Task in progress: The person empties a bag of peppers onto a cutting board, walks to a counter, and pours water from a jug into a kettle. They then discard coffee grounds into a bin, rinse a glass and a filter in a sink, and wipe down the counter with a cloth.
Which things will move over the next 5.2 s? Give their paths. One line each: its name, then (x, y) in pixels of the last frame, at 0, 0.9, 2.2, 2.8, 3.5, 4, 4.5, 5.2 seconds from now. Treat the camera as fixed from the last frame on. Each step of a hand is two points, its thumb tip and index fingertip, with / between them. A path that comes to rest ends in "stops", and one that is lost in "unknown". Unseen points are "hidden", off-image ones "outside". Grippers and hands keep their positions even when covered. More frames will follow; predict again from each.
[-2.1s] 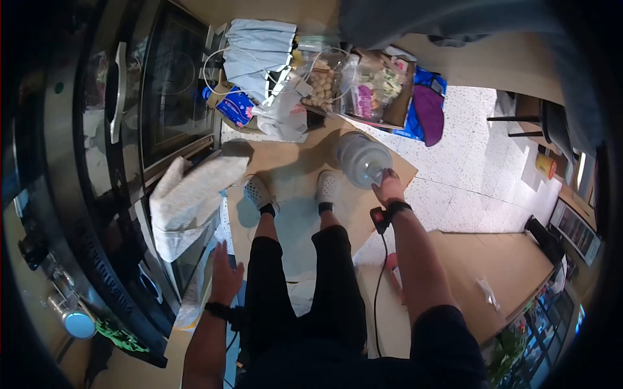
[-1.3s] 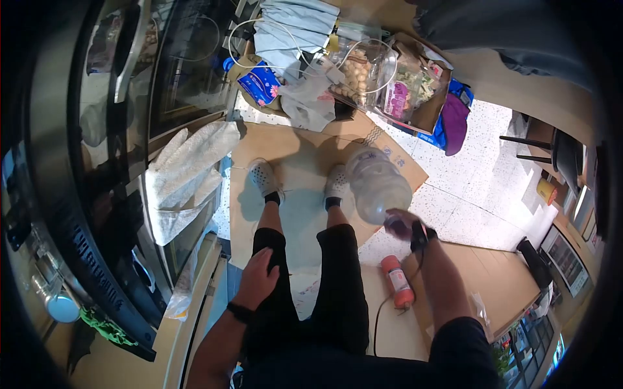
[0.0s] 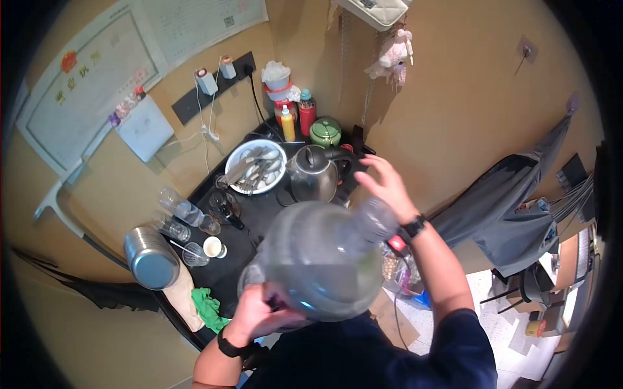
large clear water jug: (316, 261) (277, 219) (263, 197) (253, 196) (244, 196) (244, 192) (245, 189) (256, 188)
steel electric kettle's hinged lid: (311, 159) (321, 139) hidden (320, 142) (320, 144) hidden hidden (319, 145)
left hand: (303, 315)/(293, 303) (277, 234)/(267, 240) (280, 195)/(251, 212) (273, 195)/(237, 214) (268, 195)/(222, 213) (270, 192)/(224, 208) (274, 190)/(229, 205) (284, 186)/(243, 203)
right hand: (360, 177)/(364, 163) (319, 142)/(320, 131) unknown

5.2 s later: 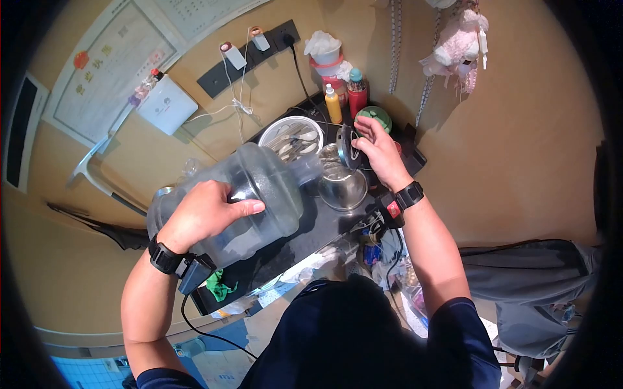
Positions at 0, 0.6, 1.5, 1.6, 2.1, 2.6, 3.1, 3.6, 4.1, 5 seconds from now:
large clear water jug: (234, 204) (243, 203) (246, 228) (242, 235) (245, 263) (342, 330) (394, 350) (394, 337) (396, 311) (383, 313)
steel electric kettle's hinged lid: (347, 147) (347, 146) (335, 161) stops
left hand: (262, 209)/(221, 215) (270, 206)/(231, 211) (227, 232)/(219, 248) (217, 241)/(211, 255) (223, 299)/(218, 290) (326, 352)/(331, 334) (356, 349)/(370, 332) (328, 340)/(326, 333) (323, 333)/(321, 328) (225, 247)/(218, 237)
right hand: (353, 142)/(358, 118) (354, 140)/(359, 118) (400, 162)/(399, 148) (398, 187)/(395, 171) (376, 212)/(373, 208) (417, 357)/(412, 340) (393, 380)/(400, 365) (392, 345)/(397, 337) (394, 321)/(398, 315) (410, 335)/(418, 322)

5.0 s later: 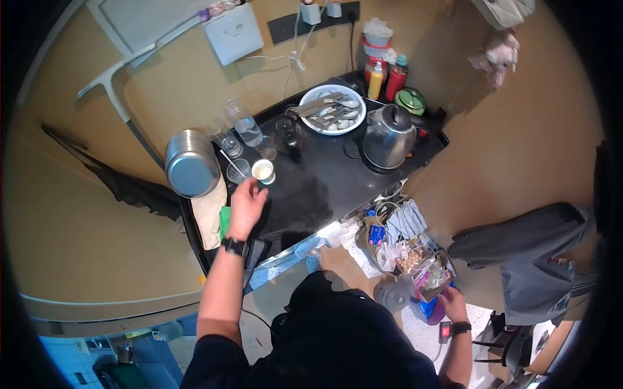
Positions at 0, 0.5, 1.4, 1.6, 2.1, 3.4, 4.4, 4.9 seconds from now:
small drinking glass: (267, 149) (267, 142) (385, 196) (424, 221) (403, 211) (213, 377) (142, 375) (129, 384)
glass teapot with black handle and lid: (287, 132) (287, 132) (287, 132) (286, 132) (297, 146) (205, 359) outside outside
metal tea filter cup: hidden hidden hidden hidden hidden (197, 364) outside outside
left hand: (267, 192)/(259, 181) (270, 153)/(264, 139) (320, 148)/(300, 139) (301, 137)/(284, 143) (306, 162)/(307, 165) (216, 380)/(213, 375) outside outside
right hand: (437, 299)/(443, 286) (377, 246)/(380, 230) (373, 207)/(383, 178) (411, 230)/(423, 208) (399, 222)/(398, 198) (227, 388)/(201, 378) (149, 380)/(138, 374) (134, 386)/(126, 382)

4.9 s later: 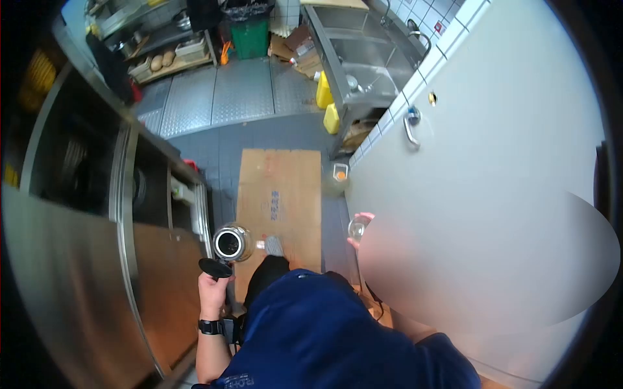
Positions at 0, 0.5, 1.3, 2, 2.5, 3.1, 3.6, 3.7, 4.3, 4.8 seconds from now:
small drinking glass: (358, 229) (306, 101) (266, 22) outside outside stops
glass teapot with black handle and lid: (231, 246) (226, 88) (205, 28) outside outside outside outside outside outside outside
metal tea filter cup: (229, 243) (225, 99) (203, 36) (236, 3) outside outside outside outside outside outside
left hand: (229, 271)/(229, 269) (216, 120)/(217, 117) (197, 43)/(199, 43) (229, 5)/(230, 6) outside outside outside outside outside outside
right hand: (350, 241)/(362, 216) (321, 135)/(338, 117) (262, 24)/(269, 17) outside outside outside outside outside outside outside

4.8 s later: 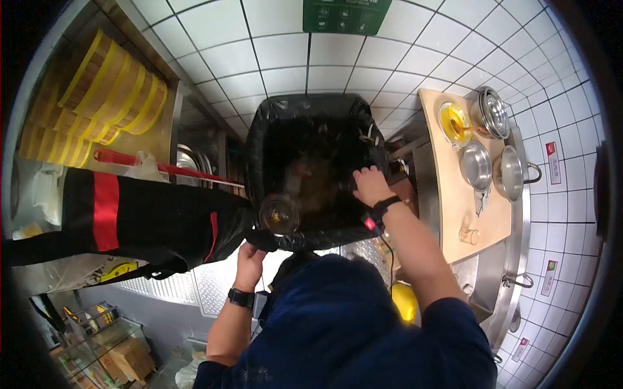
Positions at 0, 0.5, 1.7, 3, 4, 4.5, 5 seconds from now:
glass teapot with black handle and lid: (278, 216) (286, 205) (499, 289) (515, 275) (513, 271) (516, 270) (525, 274)
metal tea filter cup: (354, 182) (358, 180) (471, 298) (505, 289) (505, 286) (499, 285) (502, 278)
left hand: (268, 247)/(272, 240) (274, 232)/(278, 227) (475, 297)/(478, 295) (508, 277)/(505, 277) (506, 273)/(500, 274) (504, 277)/(504, 274) (511, 279)/(511, 278)
right hand: (357, 191)/(359, 173) (353, 184)/(356, 163) (477, 301)/(475, 294) (507, 288)/(507, 287) (509, 289)/(508, 284) (501, 283)/(501, 282) (502, 276)/(504, 272)

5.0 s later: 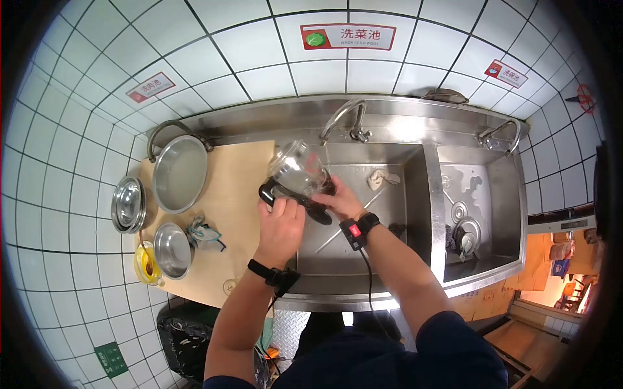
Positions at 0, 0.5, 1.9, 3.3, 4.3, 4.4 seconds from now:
glass teapot with black handle and lid: (296, 171) (292, 171) (247, 214) stops
metal tea filter cup: (325, 187) (328, 196) (292, 218) (251, 248) (244, 249) (244, 248)
black teapot rim ring: hidden hidden (318, 195) (381, 127) (230, 206) (230, 204)
left hand: (300, 217)/(298, 216) (294, 222)/(292, 221) (266, 248)/(245, 244) (260, 252)/(243, 243) (250, 257)/(237, 242) (250, 257)/(237, 241)
right hand: (314, 198)/(318, 176) (334, 179)/(315, 187) (299, 216)/(302, 207) (372, 142)/(371, 137) (234, 222)/(234, 215) (235, 222)/(233, 214)

